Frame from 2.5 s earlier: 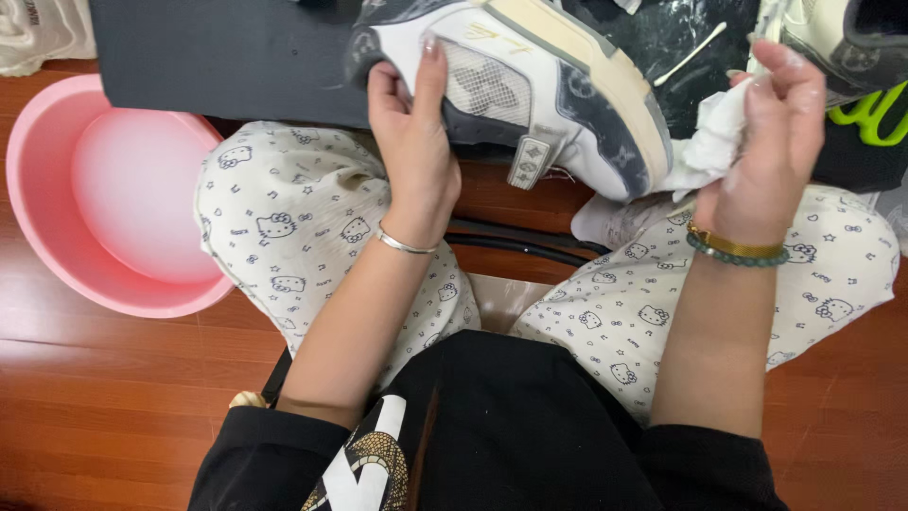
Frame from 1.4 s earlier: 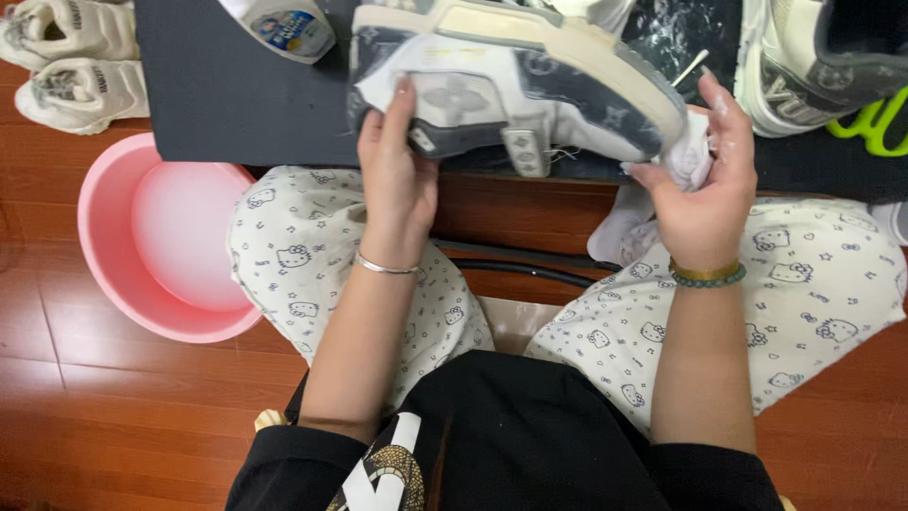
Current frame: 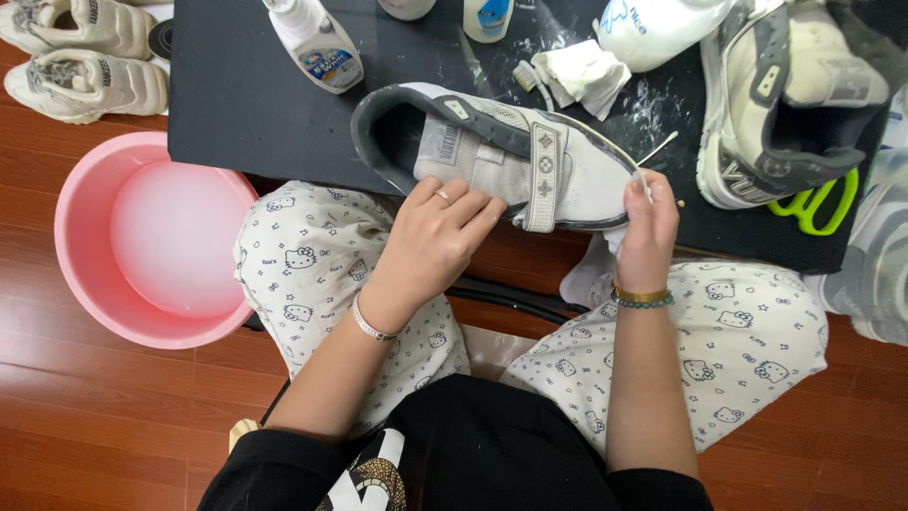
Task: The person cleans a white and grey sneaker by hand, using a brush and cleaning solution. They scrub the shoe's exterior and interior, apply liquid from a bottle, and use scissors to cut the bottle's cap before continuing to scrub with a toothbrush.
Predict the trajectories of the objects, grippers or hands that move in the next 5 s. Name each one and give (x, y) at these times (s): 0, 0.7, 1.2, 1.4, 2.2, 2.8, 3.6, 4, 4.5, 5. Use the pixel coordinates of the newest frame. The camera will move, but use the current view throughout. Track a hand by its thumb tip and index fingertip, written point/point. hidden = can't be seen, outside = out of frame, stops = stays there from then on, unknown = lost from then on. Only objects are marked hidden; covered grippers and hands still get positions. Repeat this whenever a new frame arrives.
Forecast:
white and grey sneaker: (490, 159) (484, 156) (480, 148) (481, 144) (476, 145) (480, 141) (488, 140) (520, 127) (491, 149) (516, 197)
white and grey sneaker: (792, 97) (792, 97) (805, 68) (794, 70) (857, 137) (841, 124) (747, 140) stops
white wet wipe: (619, 230) (772, 191) (770, 208) hidden hidden hidden (858, 251) (790, 255) (646, 189) (634, 186)
left hand: (481, 221)/(496, 202) (490, 221)/(484, 209) (491, 214)/(481, 207) (493, 210)/(483, 203) (493, 207)/(482, 198) (493, 206)/(484, 196) (477, 192)/(489, 185) (476, 207)/(457, 194) (481, 210)/(469, 203) (534, 266)/(529, 251)
right hand: (636, 186)/(624, 182) (739, 165)/(812, 130) (737, 177)/(772, 164) (733, 166)/(797, 163) outside/(880, 223) (801, 208)/(845, 219) (887, 274)/outside (748, 264)/(799, 253) (569, 180)/(580, 164) (626, 186)/(629, 173)

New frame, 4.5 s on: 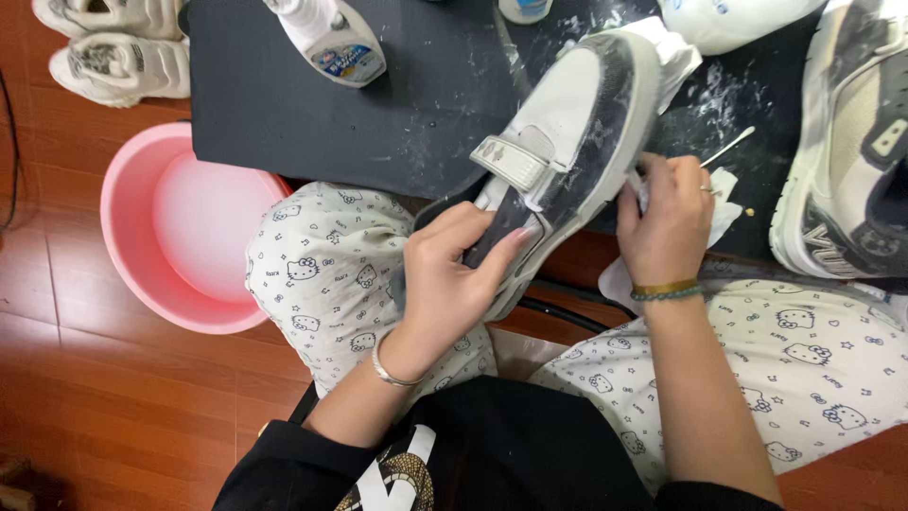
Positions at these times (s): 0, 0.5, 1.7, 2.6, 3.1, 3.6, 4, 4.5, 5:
white and grey sneaker: (539, 163) (563, 211) (573, 232) (559, 240) (545, 237) (549, 229) (553, 236) stops
white wet wipe: (717, 203) (700, 196) (705, 178) (690, 201) (723, 191) (686, 202) (634, 177) (675, 228) (660, 159)
left hand: (523, 232)/(511, 222) (578, 290)/(574, 274) (569, 303)/(576, 293) (575, 302)/(561, 306) (563, 301)/(552, 306) (570, 297)/(560, 293) (574, 290)/(589, 233) (569, 284)/(590, 227) (565, 292)/(592, 241)
right hand: (624, 186)/(639, 169) (691, 194)/(696, 180) (633, 220)/(735, 135) (669, 183)/(708, 130) (716, 224)/(828, 192) (687, 221)/(726, 177) (634, 213)/(619, 208) (719, 251)/(679, 243) (666, 199)/(663, 175)

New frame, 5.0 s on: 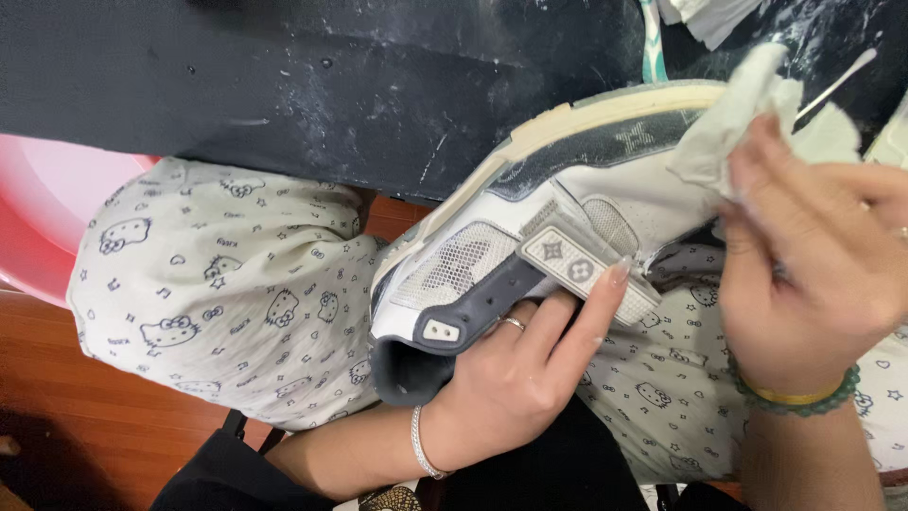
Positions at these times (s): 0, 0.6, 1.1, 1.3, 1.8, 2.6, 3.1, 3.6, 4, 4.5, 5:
white and grey sneaker: (553, 234) (546, 244) (545, 251) (537, 253) (553, 249) (535, 228) (511, 220) (510, 217) (479, 243) (519, 191) (512, 218)
white wet wipe: (738, 125) (670, 173) (707, 192) (570, 173) (718, 251) (751, 297) (541, 308) (565, 339) (500, 110) (572, 300) (612, 54)
left hand: (559, 324)/(609, 266) (580, 320)/(607, 268) (574, 329)/(613, 275) (572, 326)/(606, 276) (575, 347)/(635, 306) (451, 213)/(394, 82) (469, 226)/(335, 57) (464, 216)/(317, 42) (462, 219)/(318, 23) (474, 216)/(326, 20) (478, 238)/(403, 65)
right hand: (729, 193)/(739, 158) (721, 263)/(640, 225) (787, 271)/(769, 228) (642, 232)/(597, 189) (806, 291)/(785, 256) (791, 294)/outside (577, 323)/(548, 304) (656, 286)/(668, 245) (568, 119)/(575, 2) (544, 275)/(527, 260) (747, 77)/(693, 19)

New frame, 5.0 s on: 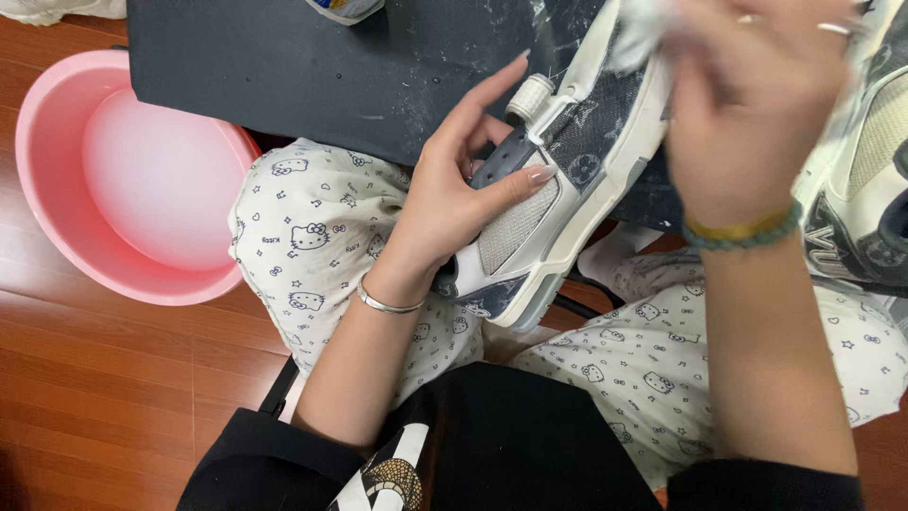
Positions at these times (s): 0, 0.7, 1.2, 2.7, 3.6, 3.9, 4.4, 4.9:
white and grey sneaker: (567, 163) (586, 214) (651, 280) (583, 50) stops
white wet wipe: (641, 31) (689, 309) (709, 424) (901, 2) stops
white bottle with blue brush cap: hidden hidden hidden outside (630, 149) (678, 104) (699, 126) (710, 146)
left hand: (542, 181)/(514, 67) (554, 162)/(546, 82) (589, 258)/(634, 204) outside (665, 146)/(683, 123) (699, 126)/(772, 48) (739, 162)/(796, 98) (734, 205)/(756, 91)
right hand: (699, 72)/(671, 38) (650, 330)/(623, 262) (778, 281)/(714, 265) outside (865, 71)/outside outside/(892, 98) (737, 236)/(867, 139) (782, 191)/outside

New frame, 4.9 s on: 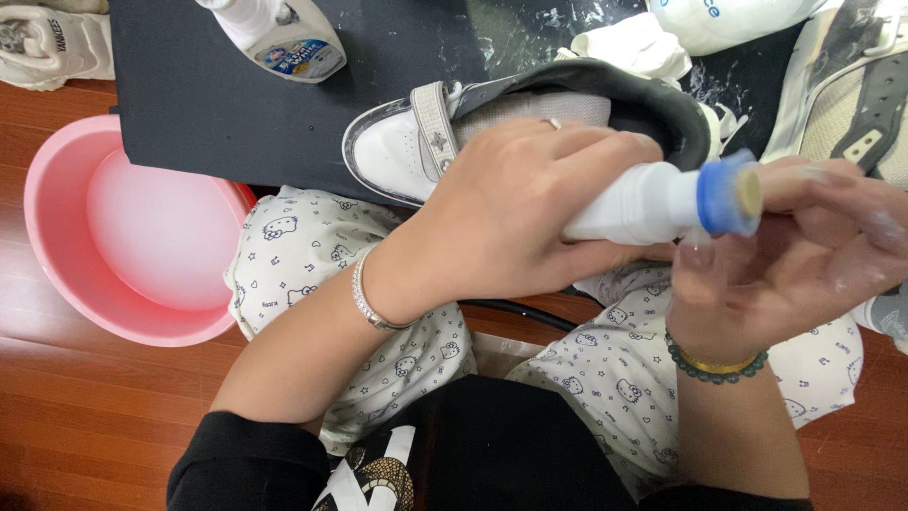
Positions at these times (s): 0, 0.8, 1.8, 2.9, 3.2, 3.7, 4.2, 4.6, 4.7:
white bottle with blue brush cap: (624, 206) (571, 230) (597, 224) (591, 269) (576, 347) (624, 275) (632, 257) (617, 289) (614, 302)
left hand: (651, 253)/(653, 163) (614, 244)/(604, 216) (603, 209)/(614, 171) (599, 273)/(611, 250) (589, 402)/(623, 380) (621, 321)/(634, 270) (644, 316)/(630, 224) (627, 336)/(617, 260) (624, 356)/(619, 277)
right hand: (700, 233)/(816, 163) (673, 170)/(689, 123) (738, 151)/(725, 108) (697, 232)/(658, 197) (698, 378)/(629, 361) (751, 210)/(725, 175) (746, 184)/(694, 124) (733, 213)/(689, 163) (722, 240)/(693, 195)

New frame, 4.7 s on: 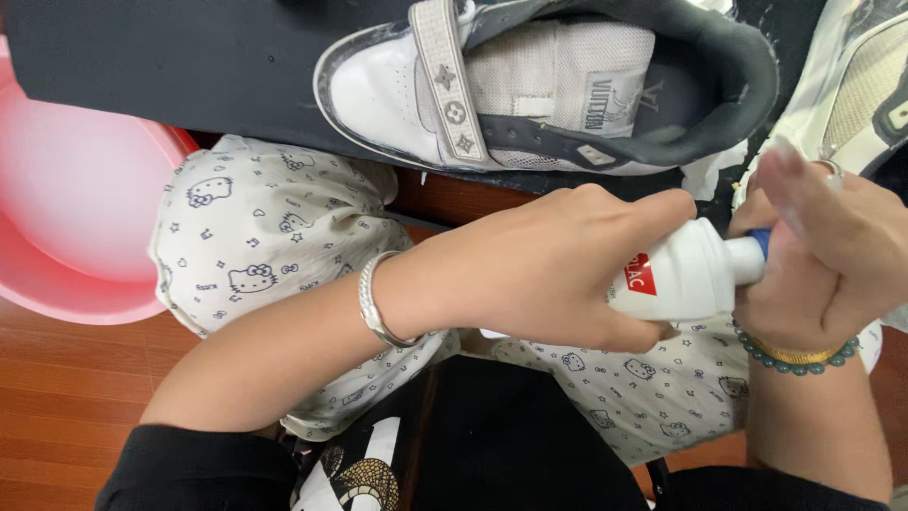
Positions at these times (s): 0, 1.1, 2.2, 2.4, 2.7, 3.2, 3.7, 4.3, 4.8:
white bottle with blue brush cap: (641, 278) (650, 276) (648, 300) (663, 291) (648, 311) (601, 356) (643, 283) (626, 276) (629, 303)
left hand: (658, 342)/(655, 251) (645, 322)/(666, 225) (653, 359)/(663, 277) (643, 329)/(666, 254) (629, 349)/(653, 270) (626, 418)/(653, 391) (663, 287)/(653, 299) (646, 324)/(605, 265) (646, 352)/(632, 315)
right hand: (766, 211)/(746, 157) (797, 191)/(821, 78) (779, 268)/(789, 164) (774, 228)/(793, 118) (776, 263)/(780, 198) (750, 338)/(704, 356) (904, 274)/(844, 154) (735, 234)/(698, 157) (730, 271)/(735, 206)

